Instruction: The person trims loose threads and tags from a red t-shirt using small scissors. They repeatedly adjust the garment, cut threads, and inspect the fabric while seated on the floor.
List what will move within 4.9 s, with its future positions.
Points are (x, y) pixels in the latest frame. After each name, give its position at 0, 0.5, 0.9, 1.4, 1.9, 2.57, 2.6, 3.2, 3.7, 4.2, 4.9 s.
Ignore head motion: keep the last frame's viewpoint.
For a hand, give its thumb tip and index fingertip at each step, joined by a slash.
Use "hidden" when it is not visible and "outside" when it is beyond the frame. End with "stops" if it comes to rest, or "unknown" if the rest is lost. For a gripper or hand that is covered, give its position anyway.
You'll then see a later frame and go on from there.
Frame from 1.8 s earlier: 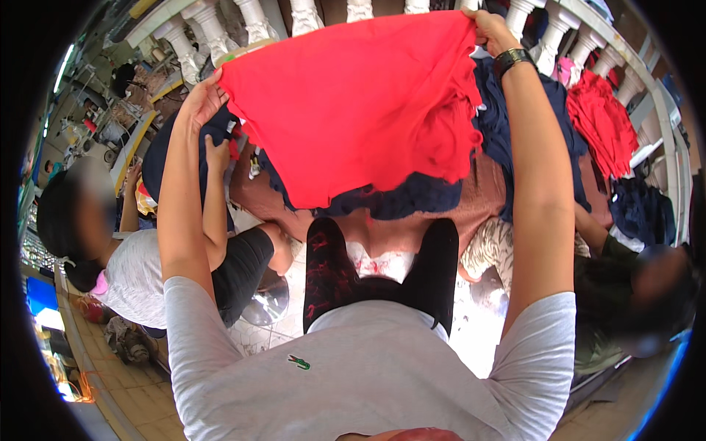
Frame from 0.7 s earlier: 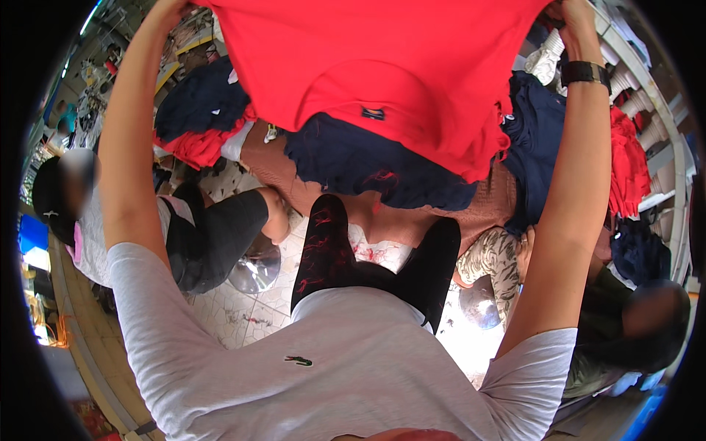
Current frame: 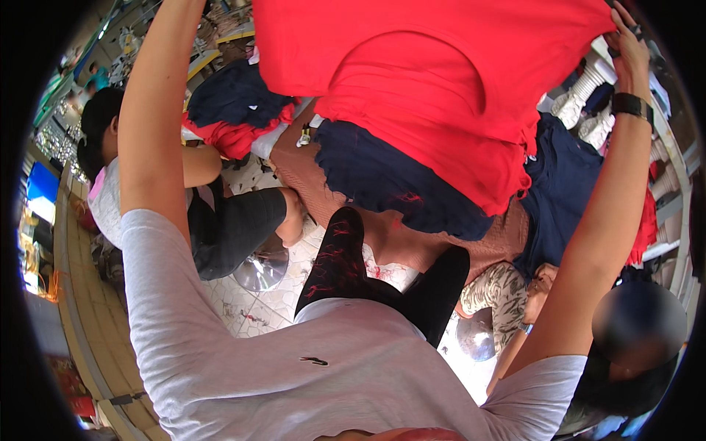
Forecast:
red sleeveless t-shirt: (408, 20) (423, 15) (416, 16) (339, 34) outside (459, 46) stops
red t-shirt with Dickies logo: (425, 127) (425, 127) (425, 127) (425, 127) (425, 127) (425, 127) (425, 127) (449, 123) (450, 123) (452, 109) (440, 125)
small thread scissors: hidden hidden hidden (529, 11) (602, 74) (542, 82) (543, 80) (567, 134) (564, 129) (561, 122) (481, 235)

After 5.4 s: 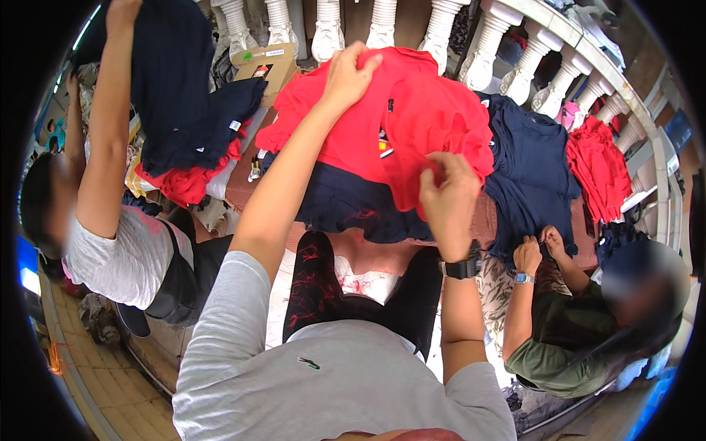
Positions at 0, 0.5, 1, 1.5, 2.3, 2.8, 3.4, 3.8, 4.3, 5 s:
red t-shirt with Dickies logo: (386, 121) (382, 126) (377, 131) (380, 132) stops
small thread scissors: (426, 222) (404, 204) (380, 185) (377, 194) (383, 206) (363, 202) (370, 205) (375, 207) (378, 195) (385, 197)
left hand: (383, 59)/(368, 58) (343, 197)/(324, 151) (314, 192)/(305, 176) (347, 179)/(343, 160) (351, 175)/(352, 177) (352, 179)/(352, 182) (346, 177)/(347, 180) (345, 187)/(344, 189) (347, 181)/(345, 172) (354, 171)/(354, 171)
right hand: (432, 170)/(434, 159) (405, 166)/(416, 152) (355, 184)/(362, 165) (350, 187)/(352, 173) (370, 198)/(372, 176) (368, 186)/(357, 211) (378, 185)/(378, 204) (356, 196)/(363, 180) (358, 189)/(357, 183) (373, 189)/(371, 173)

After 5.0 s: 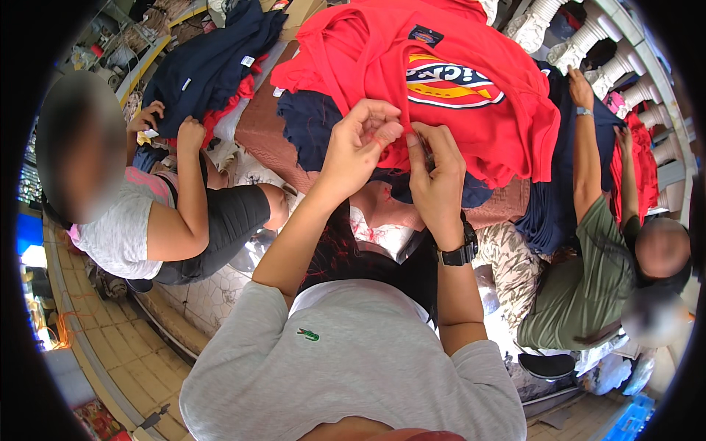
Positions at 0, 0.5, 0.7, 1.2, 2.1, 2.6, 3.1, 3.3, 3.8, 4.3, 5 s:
small thread scissors: (427, 157) (413, 175) (405, 156) (406, 155) (426, 151) (415, 171) (405, 158) (408, 161) (428, 152) (403, 161) (428, 156)
left hand: (393, 121)/(392, 121) (393, 125)/(394, 129) (396, 127)/(397, 132) (394, 131)/(393, 134) (394, 131)/(391, 121) (391, 136)/(388, 132) (393, 140)/(389, 139) (387, 135)/(383, 131) (391, 131)/(390, 132) stops
right hand: (413, 145)/(414, 126) (414, 146)/(396, 167) (416, 137)/(397, 165) (411, 134)/(396, 167) (407, 137)/(407, 136) (417, 143)/(399, 172) (409, 133)/(399, 164) (411, 138)/(402, 169) (407, 137)/(409, 134) (413, 143)/(395, 169) (415, 135)/(413, 152)

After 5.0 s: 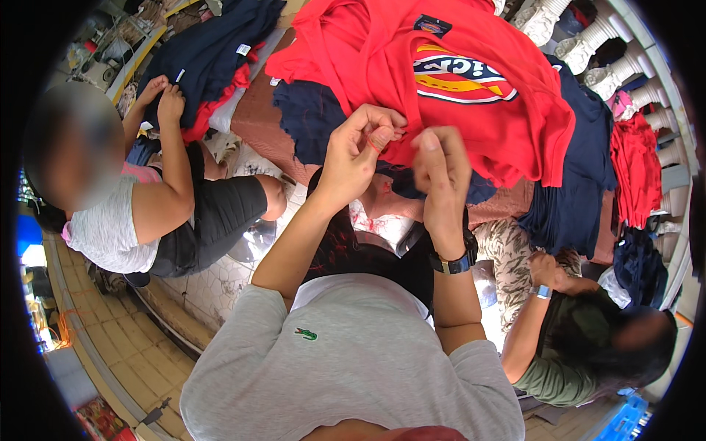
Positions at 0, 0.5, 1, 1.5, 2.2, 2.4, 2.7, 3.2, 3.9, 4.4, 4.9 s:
small thread scissors: (432, 152) (452, 150) (451, 145) (456, 146) (458, 149) (456, 154) (455, 153) (388, 175) (397, 173) (381, 178) (419, 165)
left hand: (393, 123)/(396, 123) (363, 215)/(362, 209) (385, 99)/(375, 92) (349, 161)/(329, 144) (385, 150)/(374, 147) (370, 160)/(367, 157) (372, 148)/(367, 140) (371, 151)/(368, 150) (378, 155)/(364, 133) (364, 146)/(364, 147) (351, 162)/(348, 163)
right hand: (420, 130)/(417, 148) (425, 133)/(423, 131) (430, 130)/(420, 128) (435, 131)/(423, 131) (437, 130)/(424, 129) (431, 136)/(423, 131) (430, 135)/(423, 128) (394, 151)/(378, 182) (401, 150)/(390, 185) (387, 157)/(368, 185) (391, 150)/(394, 182)

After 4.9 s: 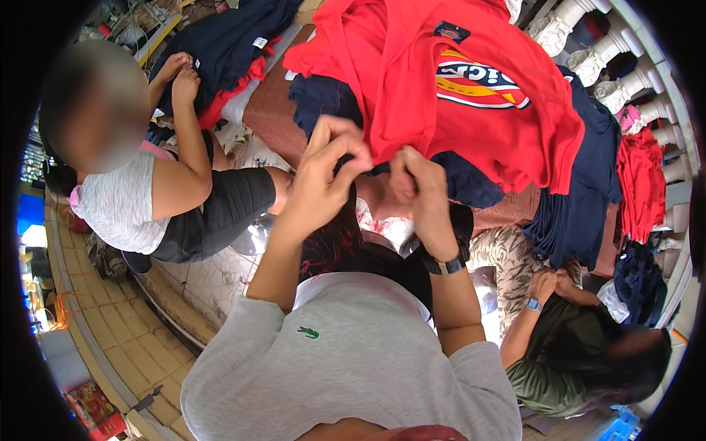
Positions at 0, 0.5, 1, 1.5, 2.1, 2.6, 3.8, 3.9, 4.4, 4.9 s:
red t-shirt with Dickies logo: (441, 84) (443, 82) (444, 79) (449, 72) (447, 65) (448, 67) (447, 75) (448, 75) (446, 77) (443, 79)
small thread scissors: (433, 166) (472, 156) (477, 153) (445, 106) (467, 90) (469, 94) (421, 132) (424, 131) (461, 140) (444, 144)
left hand: (366, 159)/(362, 160) (393, 144)/(386, 90) (365, 135)/(348, 108) (387, 93)/(384, 70) (411, 102)/(403, 90) (404, 65)/(409, 72) (410, 83)/(408, 92) (412, 82)/(410, 90) (406, 93)/(394, 80) (393, 122)/(390, 110)
right hand: (407, 149)/(408, 181) (430, 143)/(447, 117) (428, 132)/(450, 108) (420, 89)/(418, 69) (438, 75)/(428, 80) (438, 78)/(431, 81) (436, 108)/(408, 139) (438, 103)/(409, 133) (468, 102)/(444, 128) (413, 133)/(442, 131)

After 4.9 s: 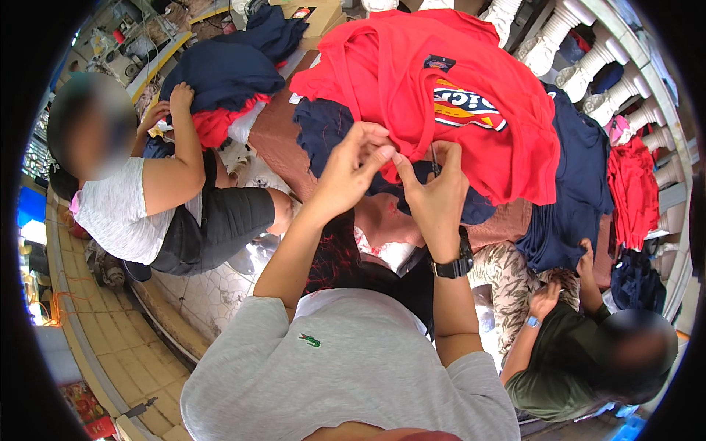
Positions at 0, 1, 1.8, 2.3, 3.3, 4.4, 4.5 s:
red t-shirt with Dickies logo: (432, 106) (417, 94) (448, 122) (433, 121) (435, 104) (444, 104) (443, 105)
small thread scissors: (434, 165) (538, 229) (525, 229) (541, 169) (489, 149) (530, 132) (527, 132)
left hand: (387, 146)/(385, 135) (237, 79)/(240, 48) (420, 157)/(436, 161) (363, 91)/(352, 75) (451, 125)/(438, 93) (482, 119)/(484, 106) (487, 125)/(495, 115)
right hand: (406, 156)/(432, 153) (518, 187)/(532, 183) (504, 206)/(520, 197) (534, 157)/(535, 143) (476, 140)/(482, 122) (509, 115)/(514, 106) (505, 116)/(511, 106)

